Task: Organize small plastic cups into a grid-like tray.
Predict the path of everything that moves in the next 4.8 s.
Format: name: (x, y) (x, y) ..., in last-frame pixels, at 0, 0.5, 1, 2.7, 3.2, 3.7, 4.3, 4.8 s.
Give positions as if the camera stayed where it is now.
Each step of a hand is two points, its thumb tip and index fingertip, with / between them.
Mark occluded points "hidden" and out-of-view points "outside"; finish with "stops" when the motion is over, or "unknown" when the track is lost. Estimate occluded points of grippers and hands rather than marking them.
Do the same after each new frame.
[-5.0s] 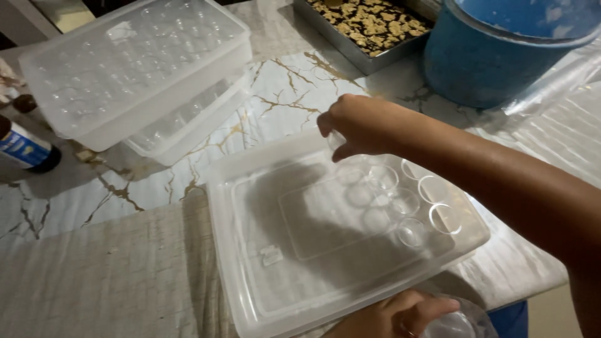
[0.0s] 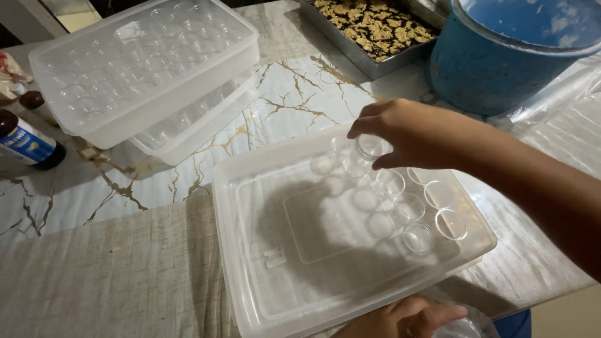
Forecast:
small clear plastic cup: (373, 146) (370, 182) (372, 180) (377, 182) stops
clear plastic sleeve: hidden hidden (486, 323) hidden (495, 328) (497, 330) stops
right hand: (371, 171)/(346, 136) (382, 203)/(346, 171) (385, 200)/(348, 169) (405, 270)/(370, 244) (409, 268)/(365, 238) (413, 273)/(365, 247) (403, 172)/(366, 163) (414, 181)/(363, 171)

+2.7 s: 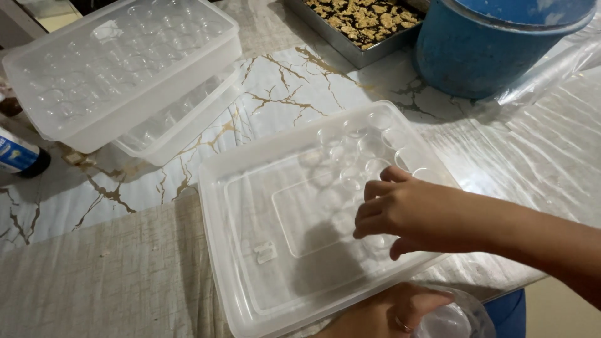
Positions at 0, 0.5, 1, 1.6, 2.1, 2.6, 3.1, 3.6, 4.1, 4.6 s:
small clear plastic cup: (378, 242) (380, 245) (382, 248) (383, 238) (383, 238) (383, 238) (392, 236) stops
right hand: (392, 266)/(357, 241) (396, 263)/(353, 236) (401, 268)/(352, 245) (388, 167)/(351, 160) (400, 176)/(349, 168) (389, 238)/(384, 217) (396, 229)/(388, 215) (398, 196)/(370, 195) (384, 205)/(368, 188) (393, 237)/(362, 174)

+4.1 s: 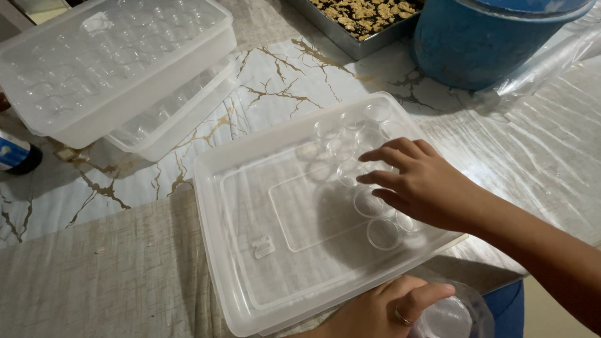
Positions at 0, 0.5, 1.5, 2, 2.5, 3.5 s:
stack of clear plastic cups: (445, 318) (442, 318) (442, 318) (430, 316) (432, 301) (433, 306)
left hand: (436, 328)/(435, 287) (436, 332)/(433, 287) (434, 336)/(434, 288) (407, 302)/(429, 283) (427, 324)/(433, 271) (419, 329)/(417, 276)
right hand: (374, 199)/(359, 182) (384, 231)/(352, 168) (383, 228)/(353, 196) outside/(498, 330) outside (414, 321)/(414, 272)

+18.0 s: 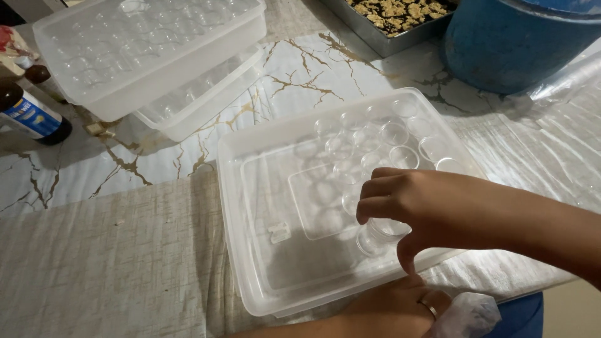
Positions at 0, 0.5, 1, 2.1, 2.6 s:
right hand: (406, 272)/(363, 226) (528, 220)/(515, 166) (581, 268)/(581, 259) unknown

